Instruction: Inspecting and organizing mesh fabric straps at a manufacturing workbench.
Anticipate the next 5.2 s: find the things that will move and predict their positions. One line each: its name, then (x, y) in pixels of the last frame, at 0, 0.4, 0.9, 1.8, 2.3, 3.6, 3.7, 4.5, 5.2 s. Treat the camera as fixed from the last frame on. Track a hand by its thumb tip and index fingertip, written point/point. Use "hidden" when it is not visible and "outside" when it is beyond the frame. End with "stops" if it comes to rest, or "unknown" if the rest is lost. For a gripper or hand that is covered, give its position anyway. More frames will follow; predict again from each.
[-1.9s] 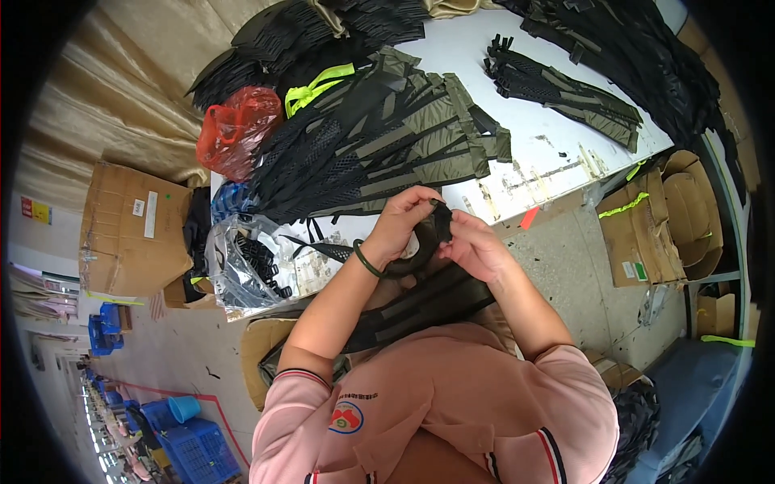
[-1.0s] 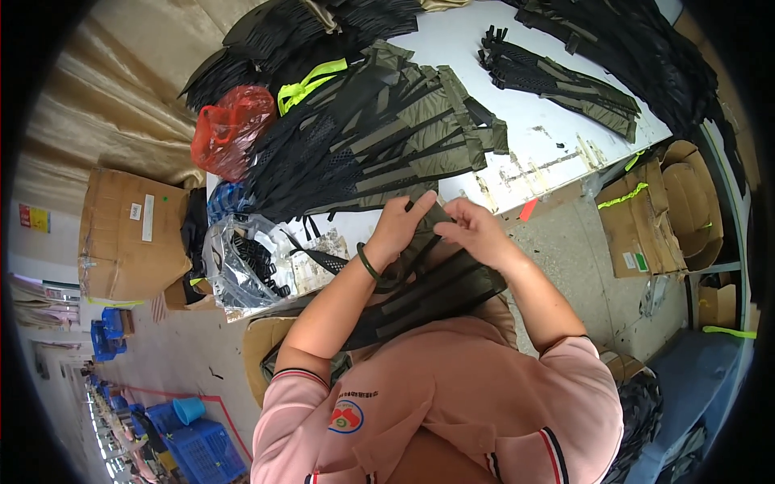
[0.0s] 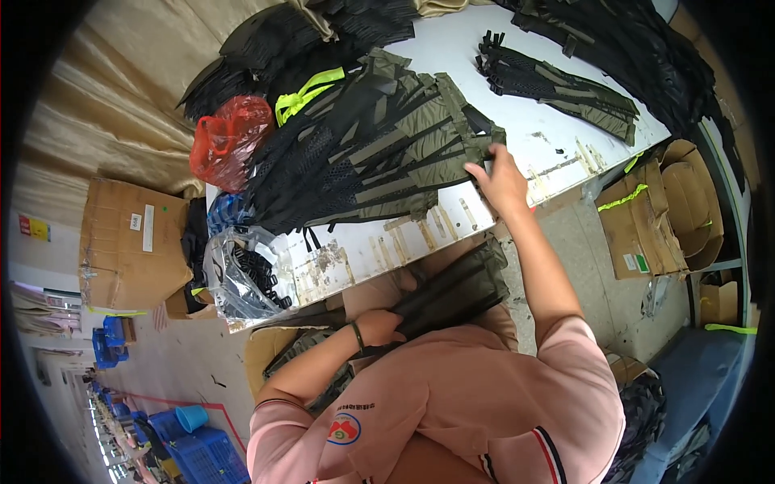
olive and black mesh strap: (394, 185) (365, 205) (376, 239) (362, 273) (397, 281) (405, 298) (408, 302) (411, 308) (409, 321)
olive and black mesh strap: hidden hidden (364, 207) (364, 207) (364, 207) (364, 207) (364, 207) (364, 207) (352, 222)
left hand: (407, 338)/(396, 325) (416, 204)/(414, 193) (445, 215)/(443, 205) (451, 228)/(437, 228) (433, 225)/(438, 217) (453, 246)/(446, 254) (453, 253)/(439, 261) (402, 332)/(391, 326) (414, 213)/(412, 202)
right hand: (476, 164)/(496, 152) (465, 203)/(470, 187) (463, 221)/(463, 210) (458, 192)/(468, 201) (452, 234)/(442, 231) (483, 196)/(477, 202) (437, 234)/(439, 240) (491, 256)/(505, 252) (440, 209)/(452, 210)

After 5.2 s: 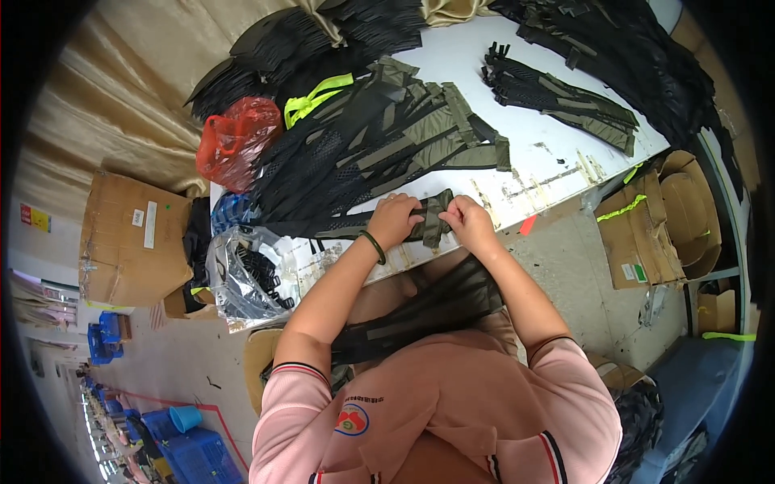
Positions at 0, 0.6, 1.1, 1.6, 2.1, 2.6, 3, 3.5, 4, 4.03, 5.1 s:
olive and black mesh strap: (361, 224) (373, 252) (378, 252) (394, 278) (396, 291) (398, 295) (399, 295) (401, 298) (418, 315) (418, 316) (434, 317)
olive and black mesh strap: hidden (383, 223) (383, 223) (383, 223) (383, 223) (383, 223) (383, 223) (383, 223) (383, 223) (383, 223) (402, 247)
left hand: (420, 219)/(418, 208) (440, 213)/(431, 210) (448, 234)/(435, 234) (425, 221)/(431, 213) (435, 226)/(437, 226) (430, 220)/(435, 234) (423, 218)/(433, 234) (436, 240)/(440, 258) (404, 345)/(395, 331) (407, 342)/(398, 328) (454, 240)/(442, 238)
right hand: (446, 215)/(457, 217) (448, 210)/(452, 192) (456, 203)/(462, 214) (438, 251)/(429, 243) (463, 215)/(468, 209) (438, 246)/(441, 237) (445, 246)/(450, 239) (445, 238)/(450, 231) (470, 219)/(488, 208) (463, 213)/(481, 201) (476, 213)/(479, 217)

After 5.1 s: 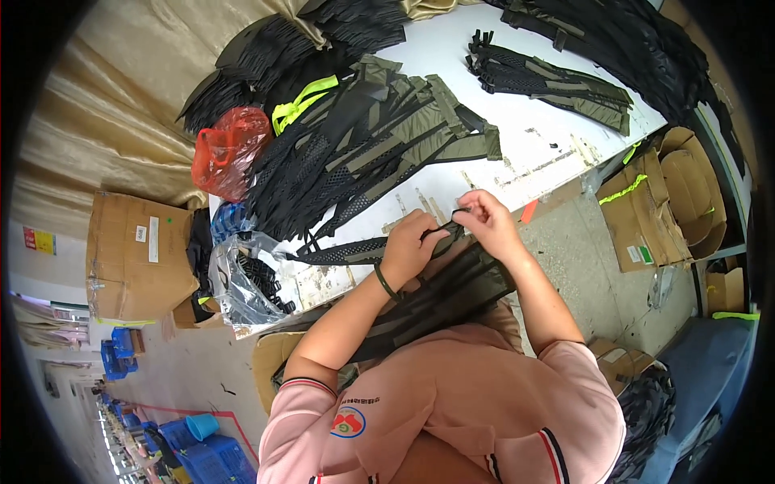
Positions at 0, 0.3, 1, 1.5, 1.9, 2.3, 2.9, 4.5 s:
olive and black mesh strap: (373, 249) (373, 251) (385, 272) (392, 289) (395, 286) (395, 287) (392, 288) (414, 315)
left hand: (445, 235)/(432, 233) (443, 242)/(433, 239) (438, 231)/(439, 229) (416, 215)/(422, 208) (429, 214)/(435, 215) (416, 209)/(429, 215) (442, 242)/(443, 238) (384, 202)/(364, 164)
right hand: (465, 205)/(469, 209) (465, 203)/(469, 219) (456, 211)/(456, 229) (436, 240)/(427, 239) (468, 211)/(473, 206) (492, 187)/(495, 193) (477, 184)/(474, 187) (427, 182)/(438, 144)

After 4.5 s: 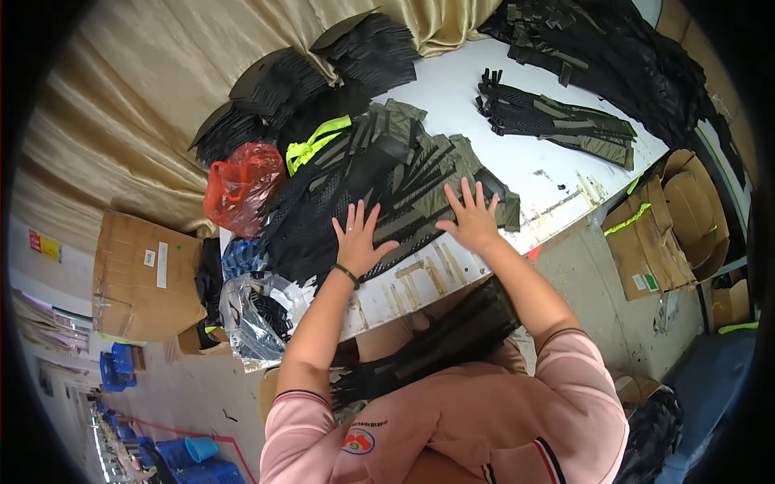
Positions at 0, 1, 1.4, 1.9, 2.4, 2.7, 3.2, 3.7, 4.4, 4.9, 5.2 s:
olive and black mesh strap: hidden (409, 270) (415, 340) (423, 345) (409, 347) (404, 350) (409, 350) (408, 351) (446, 323) (258, 363) (232, 399)
left hand: (397, 246)/(378, 207) (401, 295)/(400, 296) (451, 302)/(447, 293) (456, 297)/(448, 298) (457, 309)/(449, 308) (434, 296)/(439, 292) (441, 303)/(441, 294) (434, 291)/(440, 297) (441, 326)/(428, 316) (229, 424)/(232, 425) (215, 459)/(217, 463)
right hand: (438, 226)/(449, 188) (491, 209)/(460, 220) (456, 300)/(450, 273) (464, 286)/(465, 276) (455, 287)/(454, 293) (454, 317)/(443, 314) (456, 299)/(459, 294) (477, 275)/(483, 273) (444, 247)/(447, 248) (282, 240)/(292, 244) (234, 298)/(249, 302)

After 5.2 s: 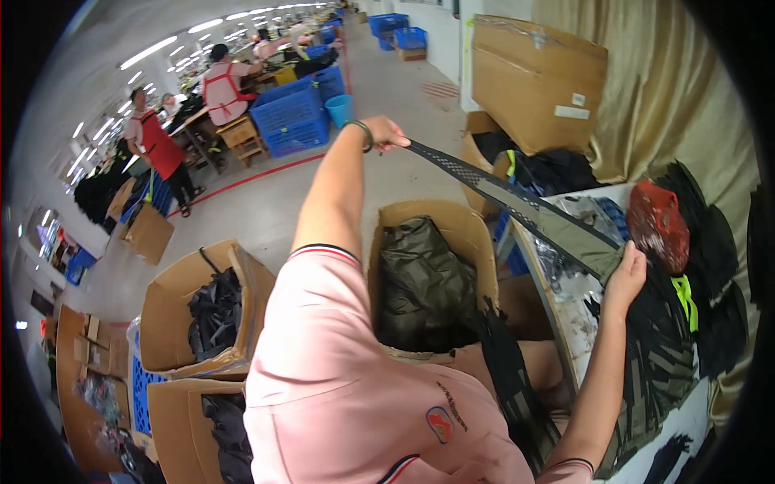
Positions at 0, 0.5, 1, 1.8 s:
olive and black mesh strap: (523, 206) (508, 213) (514, 236) (530, 282)
left hand: (410, 146)/(403, 147) (400, 157)/(396, 157) (412, 178)/(407, 178) (432, 218)/(423, 222)
right hand: (634, 245)/(625, 256) (624, 250)/(615, 260) (626, 272)/(618, 282) (623, 312)/(619, 311)

